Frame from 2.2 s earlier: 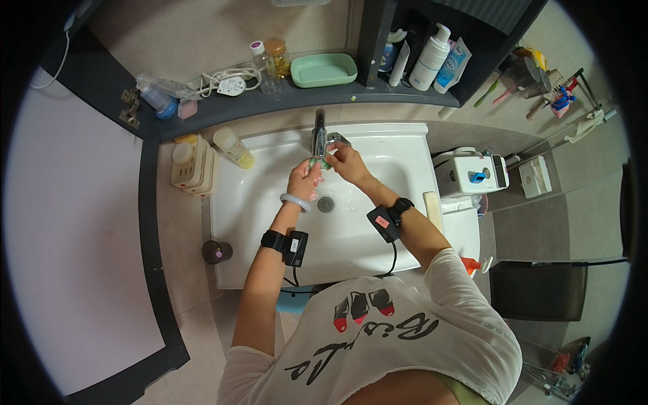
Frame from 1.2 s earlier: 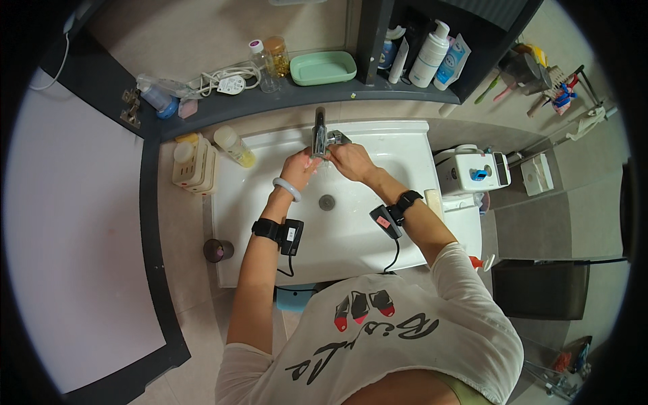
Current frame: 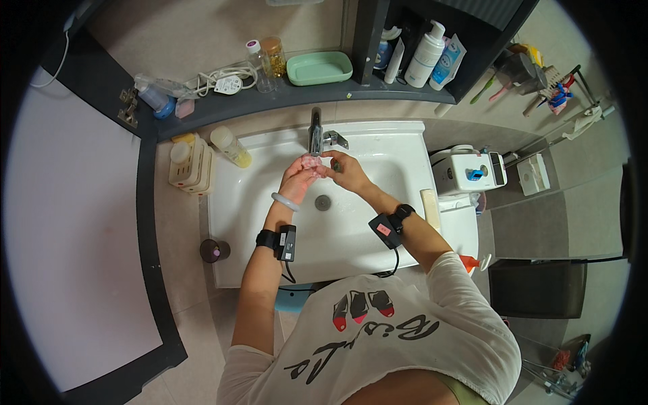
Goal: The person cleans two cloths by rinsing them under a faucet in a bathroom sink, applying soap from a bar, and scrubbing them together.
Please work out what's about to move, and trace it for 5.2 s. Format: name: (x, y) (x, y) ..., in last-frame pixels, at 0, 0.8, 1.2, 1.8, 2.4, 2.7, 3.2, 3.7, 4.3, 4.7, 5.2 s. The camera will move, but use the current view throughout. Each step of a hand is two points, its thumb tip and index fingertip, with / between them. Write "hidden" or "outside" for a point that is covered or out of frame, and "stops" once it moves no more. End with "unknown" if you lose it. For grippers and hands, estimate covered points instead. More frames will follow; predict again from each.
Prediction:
pink patterned cloth: (312, 164) (324, 162) (322, 164) (313, 169) (321, 174) (323, 170) (318, 173) (318, 169) (312, 168) (318, 176) (310, 181)
green patterned cloth: (336, 166) (342, 170) (341, 173) (336, 175) (347, 174) (340, 171) (337, 178) (341, 176) (324, 158) (319, 154) (320, 159)
left hand: (312, 168)/(316, 157) (305, 164)/(308, 162) (314, 163)/(315, 161) (294, 152)/(302, 158) (319, 160)/(322, 158) (318, 164)/(318, 161) (308, 157)/(312, 159) (321, 166)/(321, 161) (311, 157)/(312, 153) (312, 162)/(315, 158) (300, 157)/(306, 160)
right hand: (324, 167)/(326, 158) (334, 155)/(333, 153) (329, 158)/(324, 148) (320, 165)/(320, 166) (326, 164)/(325, 157) (327, 156)/(327, 151) (324, 157)/(323, 157) (325, 161)/(326, 152) (330, 150)/(326, 146) stops

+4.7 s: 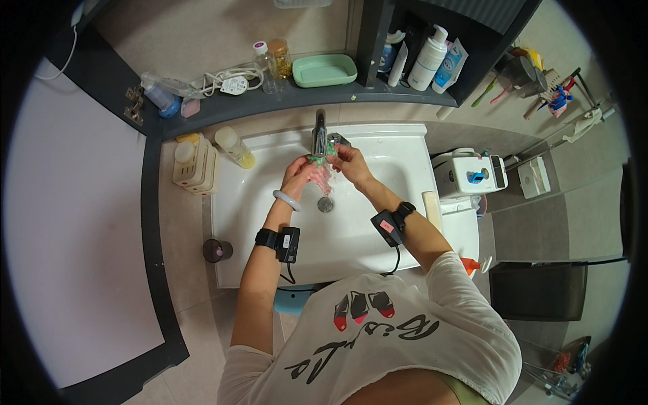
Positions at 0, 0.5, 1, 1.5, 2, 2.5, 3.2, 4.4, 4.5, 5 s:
pink patterned cloth: (320, 178) (312, 183) (321, 192) (299, 173) (319, 167) (328, 173) (328, 176) (314, 163) (318, 169) (325, 177)
green patterned cloth: (321, 156) (321, 161) (322, 163) (329, 168) (331, 162) (324, 164) (318, 174) (324, 179) (326, 184) (323, 186)
left hand: (313, 164)/(316, 160) (302, 159)/(308, 163) (316, 170)/(315, 166) (300, 172)/(299, 157) (307, 164)/(304, 151) (304, 171)/(317, 180) (318, 171)/(329, 168) (322, 175)/(321, 173) (323, 178)/(322, 174) (326, 182)/(328, 179)
right hand: (330, 157)/(326, 153) (329, 155)/(331, 164) (332, 154)/(331, 157) (333, 157)/(329, 160) (319, 166)/(322, 161) (330, 168)/(325, 168) (327, 160)/(324, 165) (333, 173)/(316, 150) (338, 181)/(317, 157) (334, 177)/(322, 164)

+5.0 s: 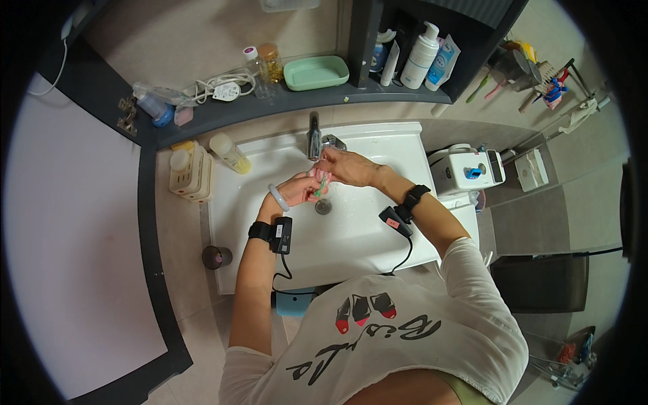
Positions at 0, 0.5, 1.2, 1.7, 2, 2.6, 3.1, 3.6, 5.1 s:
pink patterned cloth: (321, 179) (324, 173) (314, 172) (320, 171) (324, 171) (322, 165) (315, 174) (317, 170) (311, 168)
green patterned cloth: (320, 188) (319, 183) (317, 177) (318, 173) (323, 168) (315, 164) (324, 170) (318, 163) (307, 167)
left hand: (323, 185)/(325, 181) (323, 179)/(321, 167) (316, 171)/(318, 173) (323, 175)/(322, 173) (324, 174)/(319, 169) (319, 166)/(313, 162) (316, 164)/(315, 172) (313, 158)/(317, 169) (305, 161)/(312, 164)
right hand: (330, 179)/(318, 166) (330, 176)/(332, 172) (334, 178)/(321, 160) (321, 165)/(319, 163) (321, 160)/(324, 160) (321, 155)/(319, 158) (328, 174)/(320, 156) (318, 169)/(327, 163) (327, 160)/(324, 146)

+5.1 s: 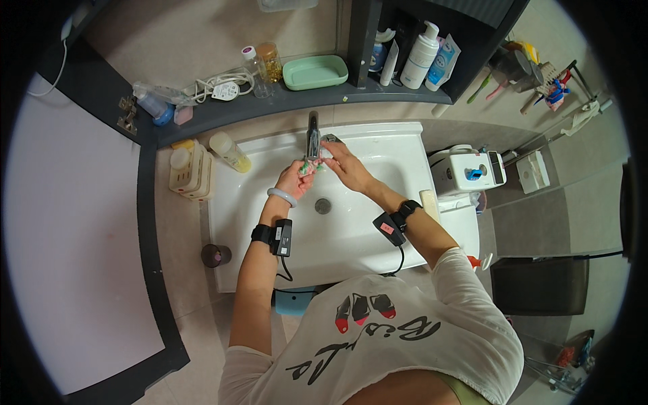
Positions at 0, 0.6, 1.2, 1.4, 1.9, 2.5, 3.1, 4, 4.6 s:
pink patterned cloth: (311, 168) (320, 167) (320, 172) (319, 171) (317, 183) (332, 202) (337, 188) (328, 198) (336, 205)
green patterned cloth: (307, 167) (310, 171) (313, 174) (314, 175) (326, 178) (328, 202) (336, 186) (335, 195) (341, 189)
left hand: (304, 160)/(312, 163) (317, 160)/(321, 172) (316, 163)/(313, 164) (309, 167)/(311, 176) (306, 177)/(318, 186) (326, 198)/(334, 211) (340, 194)/(333, 186) (334, 202)/(332, 193) (338, 200)/(339, 187)
right hand: (327, 160)/(324, 146) (318, 163)/(328, 161) (318, 162)/(317, 173) (332, 157)/(339, 154) (334, 178)/(331, 152) (336, 205)/(324, 186) (339, 181)/(330, 187) (343, 199)/(341, 190) (348, 182)/(347, 181)

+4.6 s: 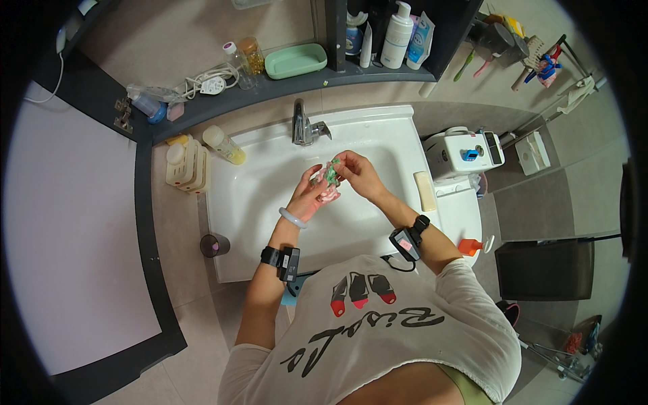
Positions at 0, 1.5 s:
pink patterned cloth: (327, 188) (313, 181)
green patterned cloth: (331, 172) (360, 176)
left hand: (328, 183)/(329, 171) (314, 173)/(315, 177)
right hand: (337, 165)/(336, 164) (363, 160)/(366, 161)

